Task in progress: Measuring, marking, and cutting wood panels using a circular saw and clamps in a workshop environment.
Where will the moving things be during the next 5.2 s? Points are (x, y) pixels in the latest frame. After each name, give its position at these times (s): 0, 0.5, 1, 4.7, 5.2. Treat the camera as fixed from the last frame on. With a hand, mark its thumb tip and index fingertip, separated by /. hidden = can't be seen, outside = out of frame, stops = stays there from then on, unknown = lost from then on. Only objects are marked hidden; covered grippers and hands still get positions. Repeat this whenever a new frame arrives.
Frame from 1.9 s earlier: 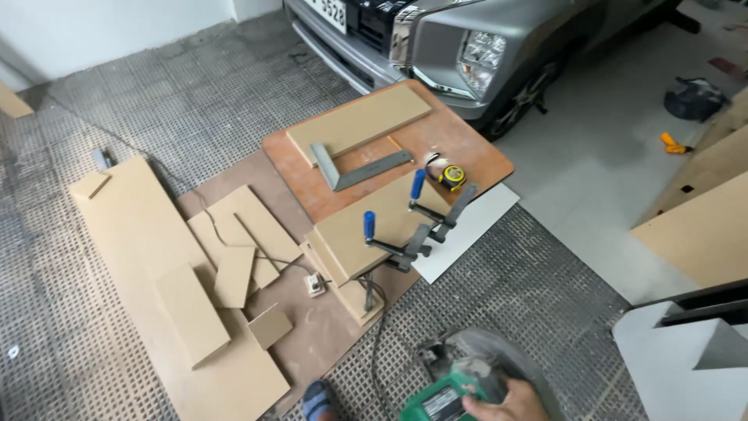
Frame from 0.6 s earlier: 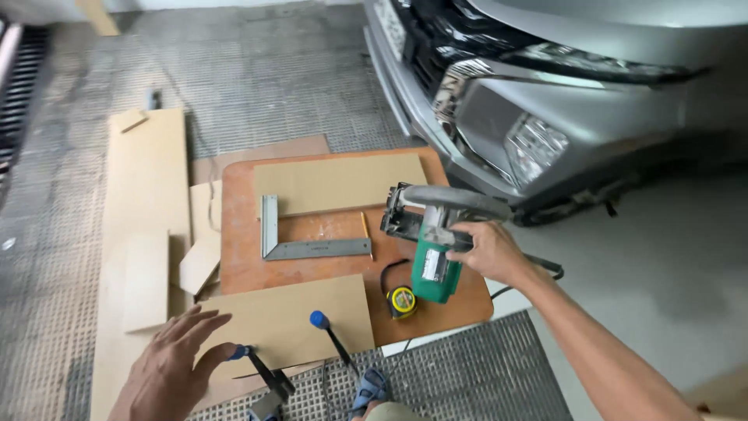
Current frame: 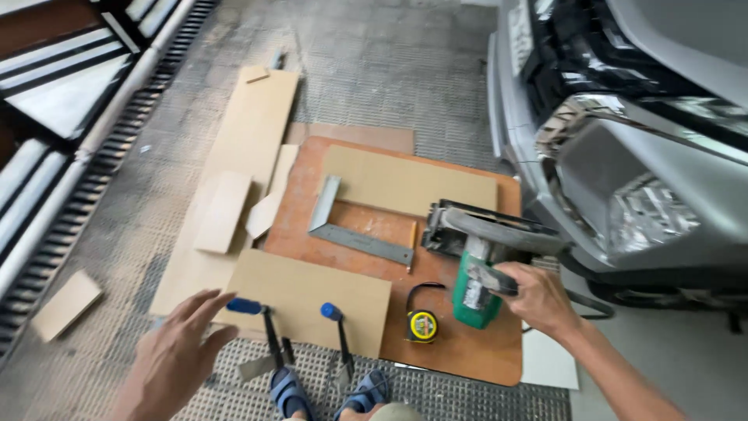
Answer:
green circular saw: (483, 257) (482, 264) (486, 276) (464, 266) (464, 266)
blue-handled bar clamp: (342, 339) (342, 339) (342, 339) (331, 337) (336, 274)
left hand: (239, 329)/(230, 290) (251, 312)/(246, 279) (240, 305)/(236, 271) (347, 346)/(351, 356) unknown
right hand: (497, 288)/(495, 271) (492, 293)/(491, 270) (505, 297)/(498, 279) (328, 305)/(332, 303) (390, 417)/(398, 400)

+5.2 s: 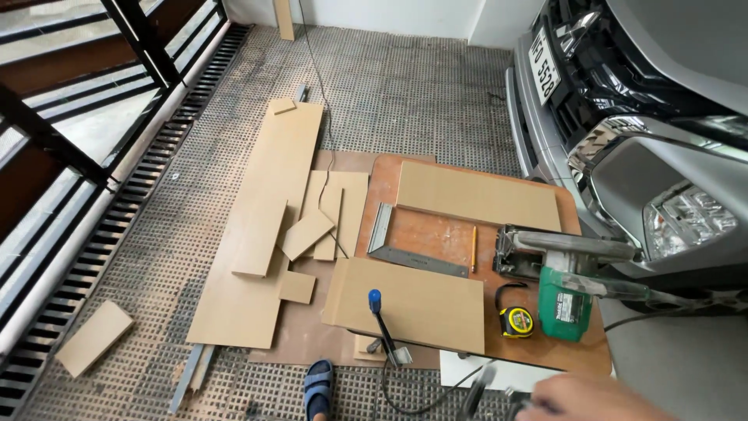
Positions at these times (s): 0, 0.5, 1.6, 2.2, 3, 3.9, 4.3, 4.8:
blue-handled bar clamp: (445, 285) (438, 230) (449, 239) stops
blue-handled bar clamp: (385, 331) (385, 331) hidden (415, 346) (408, 346) (398, 335) (427, 212) (426, 215)
pair of short wood panels: (409, 304) (409, 304) (409, 304) (409, 304) (409, 304) (409, 304) (421, 306) (425, 293)

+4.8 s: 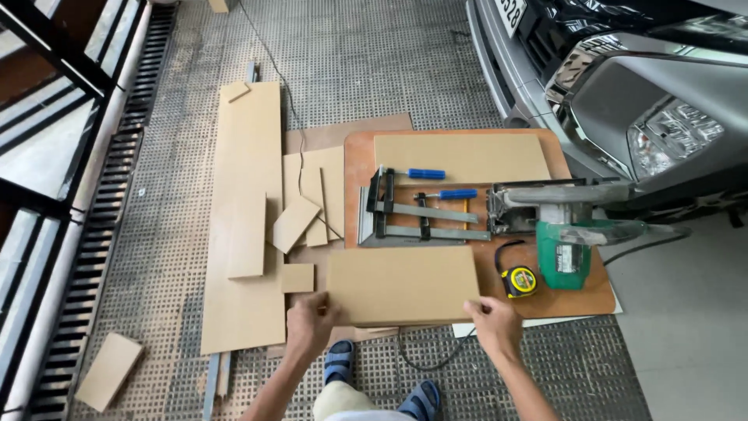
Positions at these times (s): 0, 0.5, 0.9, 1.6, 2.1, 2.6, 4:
left hand: (336, 303)/(329, 303) (335, 316)/(305, 296) (334, 311)/(304, 290) (327, 266)/(324, 265) (333, 289)/(324, 280) (332, 294)/(310, 271) unknown
right hand: (469, 305)/(476, 303) (476, 315)/(475, 311) (479, 326)/(474, 314) (454, 277)/(454, 269) (470, 298)/(485, 291) (468, 306)/(476, 304) outside

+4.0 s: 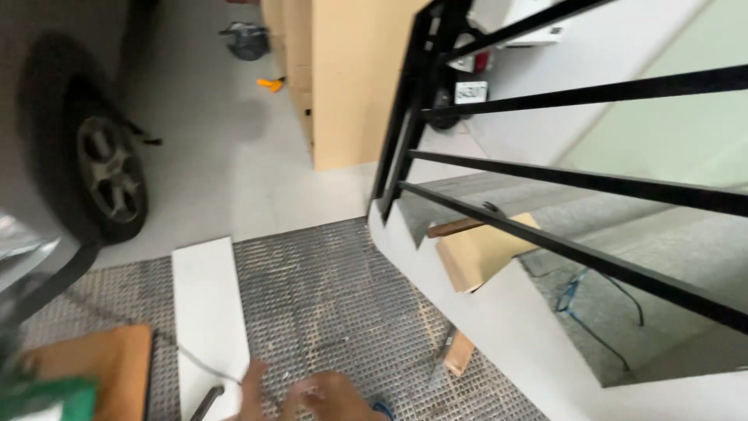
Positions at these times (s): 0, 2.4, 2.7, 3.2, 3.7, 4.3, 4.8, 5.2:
thick stack of short wood panels: (485, 251) outside outside outside outside outside outside outside
right hand: (303, 403)/(296, 392) outside outside outside outside outside outside outside

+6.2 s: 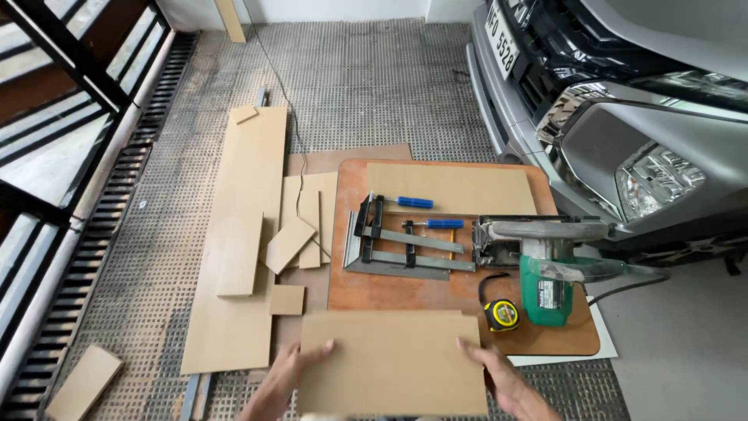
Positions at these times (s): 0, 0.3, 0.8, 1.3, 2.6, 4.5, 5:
pair of short wood panels: (393, 357) (411, 317) (401, 313) (411, 313) (492, 275) stops
thick stack of short wood panels: (393, 368) (410, 324) (401, 321) (413, 318) hidden hidden hidden
long wood panel: (450, 189) (450, 189) (450, 189) (450, 189) (476, 176) (300, 265) (300, 210)
left hand: (332, 348)/(334, 342) (352, 301)/(352, 308) (351, 311)/(350, 310) (360, 263)/(327, 237) (404, 208)/(417, 164) (291, 289)/(291, 286) (295, 240)/(300, 231)
right hand: (463, 346)/(452, 343) (472, 304)/(459, 311) (464, 311)/(459, 315) (476, 310)/(506, 290) (407, 217)/(430, 200) unknown

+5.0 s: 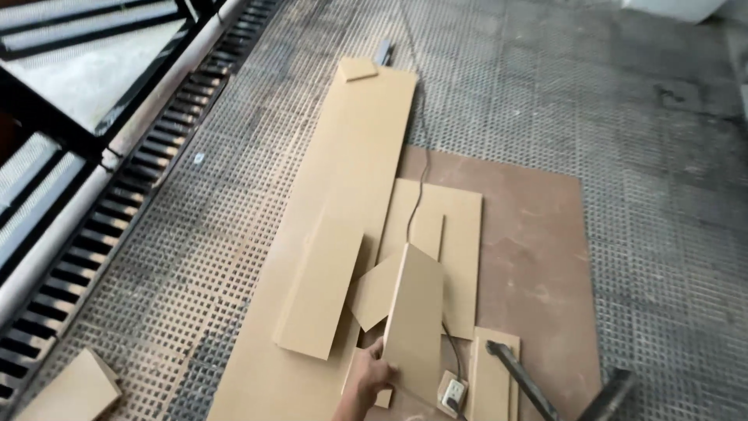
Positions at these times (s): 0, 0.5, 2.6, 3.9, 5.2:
long wood panel: (415, 322) (413, 299) hidden hidden hidden
stack of long wood panels: (320, 290) (320, 290) outside outside outside
left hand: (394, 365)/(400, 341) (376, 344)/(375, 322) unknown

